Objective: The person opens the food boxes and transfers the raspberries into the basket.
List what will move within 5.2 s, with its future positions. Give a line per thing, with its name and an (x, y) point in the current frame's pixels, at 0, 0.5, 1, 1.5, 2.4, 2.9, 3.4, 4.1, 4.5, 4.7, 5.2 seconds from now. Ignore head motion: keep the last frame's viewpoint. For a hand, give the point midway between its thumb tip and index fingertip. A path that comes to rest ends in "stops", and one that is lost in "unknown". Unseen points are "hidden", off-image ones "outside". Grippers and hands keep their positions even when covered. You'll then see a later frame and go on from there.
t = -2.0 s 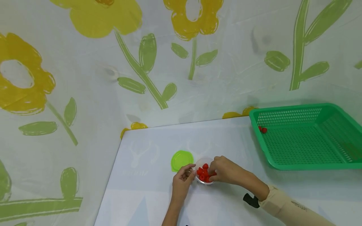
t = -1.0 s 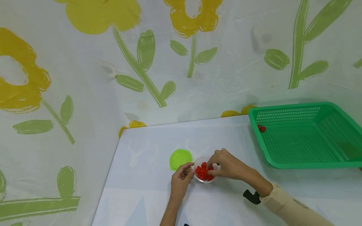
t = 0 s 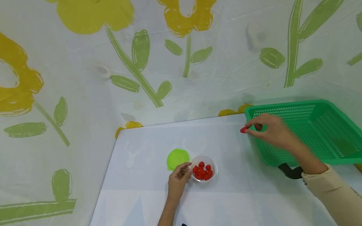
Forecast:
red raspberry: (243, 130) (257, 121) (263, 116) (264, 119) (265, 122) (262, 126) (265, 126) stops
right hand: (246, 133) (259, 122) (264, 117) (265, 118) (266, 122) (266, 124) (266, 114) (240, 134) (226, 147) (219, 154) (208, 166)

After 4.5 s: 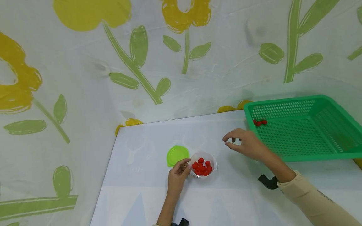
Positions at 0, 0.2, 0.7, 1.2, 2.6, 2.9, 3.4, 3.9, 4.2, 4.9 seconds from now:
red raspberry: hidden hidden hidden hidden (208, 162) (211, 157) (217, 149) (226, 144) (230, 142) (239, 138)
right hand: (225, 144) (218, 151) (207, 162) (201, 169) (207, 162) (210, 160) (216, 153) (226, 147) (230, 144) (240, 141)

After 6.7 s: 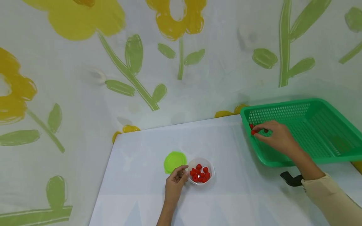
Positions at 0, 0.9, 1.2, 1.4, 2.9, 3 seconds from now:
red raspberry: (254, 132) (256, 130) (261, 127) (262, 126) (268, 117) (268, 118)
right hand: (254, 135) (259, 131) (261, 129) (263, 127) (267, 118) (267, 119)

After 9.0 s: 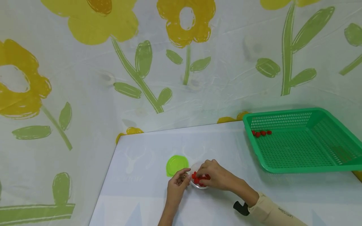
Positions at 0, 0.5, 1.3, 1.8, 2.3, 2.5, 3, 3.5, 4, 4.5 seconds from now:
red raspberry: (200, 177) (206, 170) (225, 156) (234, 149) (245, 140) (248, 138) (258, 132) (264, 127) (270, 124) (272, 122)
right hand: (197, 182) (205, 172) (225, 159) (235, 151) (246, 143) (249, 140) (259, 133) (266, 128) (270, 125) (272, 122)

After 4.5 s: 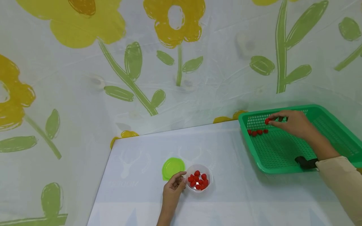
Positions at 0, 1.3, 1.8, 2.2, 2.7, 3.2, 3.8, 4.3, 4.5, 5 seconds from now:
red raspberry: (268, 121) (273, 122) (274, 126) (273, 127) (273, 130) stops
right hand: (268, 121) (274, 123) (276, 126) (274, 127) (274, 130) (275, 126) (265, 125) (236, 150) (227, 157) (210, 170)

